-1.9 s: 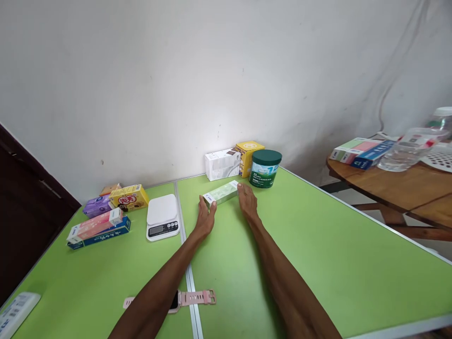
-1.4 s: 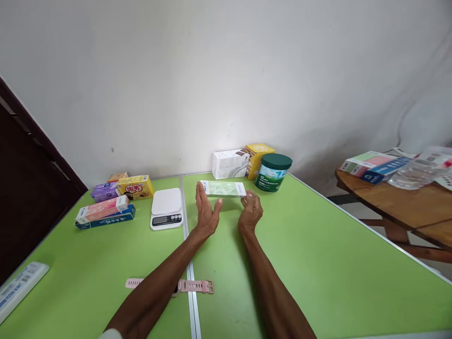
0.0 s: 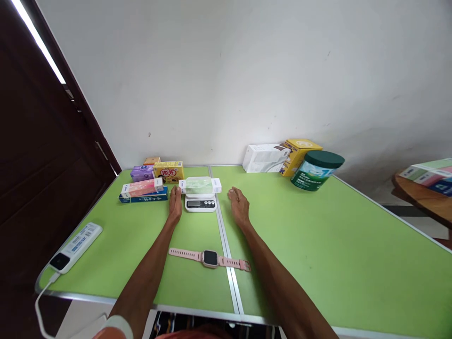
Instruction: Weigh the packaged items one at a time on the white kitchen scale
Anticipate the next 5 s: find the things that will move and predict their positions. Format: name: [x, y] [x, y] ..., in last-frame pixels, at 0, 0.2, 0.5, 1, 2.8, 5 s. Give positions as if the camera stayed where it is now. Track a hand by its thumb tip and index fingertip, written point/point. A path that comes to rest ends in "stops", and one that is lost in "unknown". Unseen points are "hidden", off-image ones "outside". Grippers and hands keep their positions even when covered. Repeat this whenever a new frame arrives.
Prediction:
light green and white toothpaste box: [200, 186] [200, 186] [200, 186] [200, 186] [139, 179] [141, 181]
dark green lidded tub: [316, 170] [316, 170] [316, 170] [316, 170] [316, 170] [268, 193]
left hand: [178, 187]/[180, 184] [181, 186]/[182, 187] [181, 190]/[182, 192] [182, 192]/[181, 191] [136, 179]/[115, 174] [277, 214]/[253, 193]
right hand: [231, 190]/[229, 187] [228, 190]/[227, 188] [226, 198]/[228, 194] [225, 201]/[228, 196] unknown

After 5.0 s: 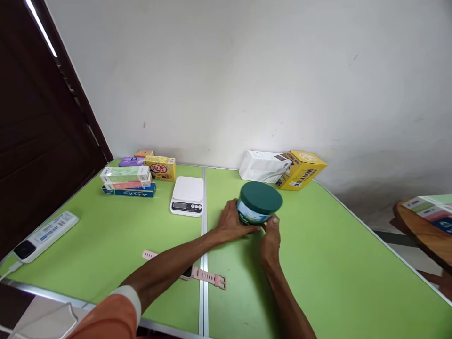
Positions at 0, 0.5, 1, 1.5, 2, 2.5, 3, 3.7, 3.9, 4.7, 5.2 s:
dark green lidded tub: [258, 204] [186, 171] [185, 174] [187, 175] [187, 175] [187, 175] [187, 175] [187, 175] [187, 175] [186, 177] [120, 193]
left hand: [262, 229]/[243, 202] [192, 190]/[179, 174] [190, 192]/[176, 175] [167, 175]/[169, 171] [171, 170]/[178, 163] [173, 165]/[174, 160] [174, 162]/[173, 156] [161, 165]/[163, 159] [162, 166]/[166, 154] [189, 191]/[173, 172] [124, 204]/[107, 193]
right hand: [273, 219]/[263, 205] [194, 175]/[193, 170] [199, 181]/[200, 177] [218, 192]/[214, 191] [221, 192]/[214, 193] [221, 192]/[213, 192] [217, 192]/[211, 193] [216, 191]/[210, 194] [216, 192]/[210, 194] [191, 178]/[188, 173] [115, 190]/[120, 185]

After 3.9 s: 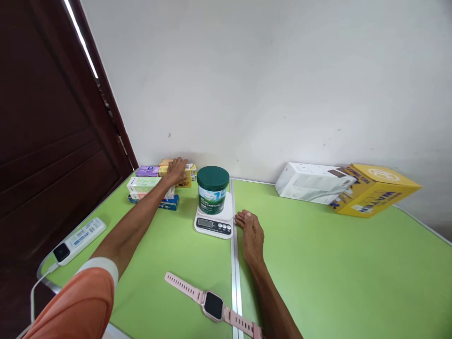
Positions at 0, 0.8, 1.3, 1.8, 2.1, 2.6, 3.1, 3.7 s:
dark green lidded tub: [213, 189] [211, 192] [141, 202] [127, 200] stops
white carton with brown squares: [314, 184] [314, 184] [314, 184] [314, 184] [314, 184] [314, 184] [318, 179] [319, 223]
left hand: [185, 177]/[189, 163] [216, 209]/[197, 185] [146, 216]/[130, 203] [137, 210]/[114, 197] [176, 208]/[144, 184] [308, 203]/[277, 180] [309, 194]/[289, 177] [299, 242]/[279, 215]
right hand: [248, 212]/[240, 213] [219, 196]/[215, 187] [139, 203]/[143, 195] [139, 206]/[143, 197] [257, 217]/[245, 210] [353, 204]/[344, 198] [347, 193]/[343, 189] [367, 242]/[339, 236]

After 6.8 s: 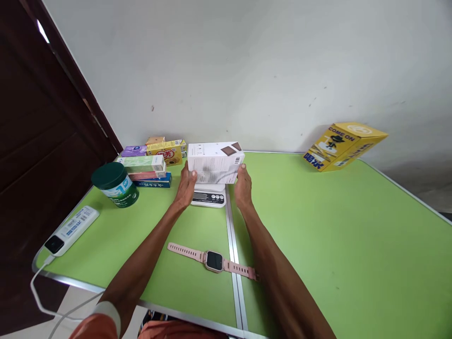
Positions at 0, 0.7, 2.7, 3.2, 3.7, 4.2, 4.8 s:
white carton with brown squares: [215, 163] [151, 200] [141, 200] stops
large yellow COME ON box: [344, 146] [344, 146] [332, 146] [330, 157] [277, 175] [208, 160] [209, 162]
right hand: [243, 165]/[232, 161] [170, 193]/[163, 184] [398, 155]/[345, 156] unknown

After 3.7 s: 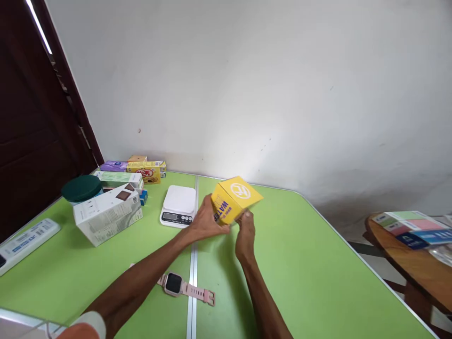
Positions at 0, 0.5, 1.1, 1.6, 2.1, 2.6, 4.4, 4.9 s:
white carton with brown squares: [109, 214] [109, 214] [109, 214] [109, 214] [109, 214] [109, 214] [104, 206] [122, 202]
large yellow COME ON box: [234, 200] [180, 181] [181, 183] [181, 183] [181, 183] [183, 182] [51, 230] [51, 230]
left hand: [231, 227]/[219, 199] [177, 195]/[173, 174] [157, 187]/[158, 184] [161, 186]/[173, 189] [163, 188]/[163, 179] [184, 188]/[173, 171] [99, 259]/[69, 227] unknown

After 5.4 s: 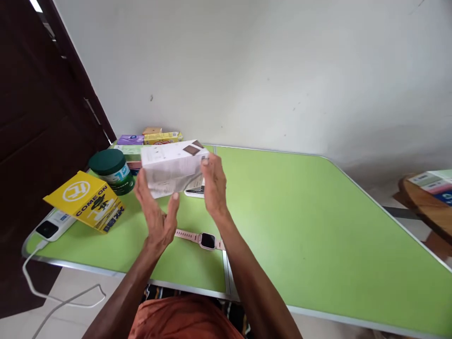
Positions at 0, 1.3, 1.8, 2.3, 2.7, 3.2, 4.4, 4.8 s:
white carton with brown squares: [174, 168] [205, 155] [205, 155] [209, 152] [284, 161] [291, 147] [276, 146] [276, 146]
left hand: [177, 190]/[145, 167] [172, 166]/[177, 166] [174, 167]/[179, 167] [196, 144]/[190, 134] [278, 163]/[256, 146] [267, 159]/[263, 149] [253, 195]/[244, 180] [151, 199]/[131, 183]
right hand: [206, 159]/[200, 156] [242, 177]/[236, 178] [241, 177]/[236, 178] [229, 151]/[228, 145] [300, 161]/[295, 163] [285, 160]/[303, 157] [257, 190]/[260, 192] [171, 189]/[174, 181]

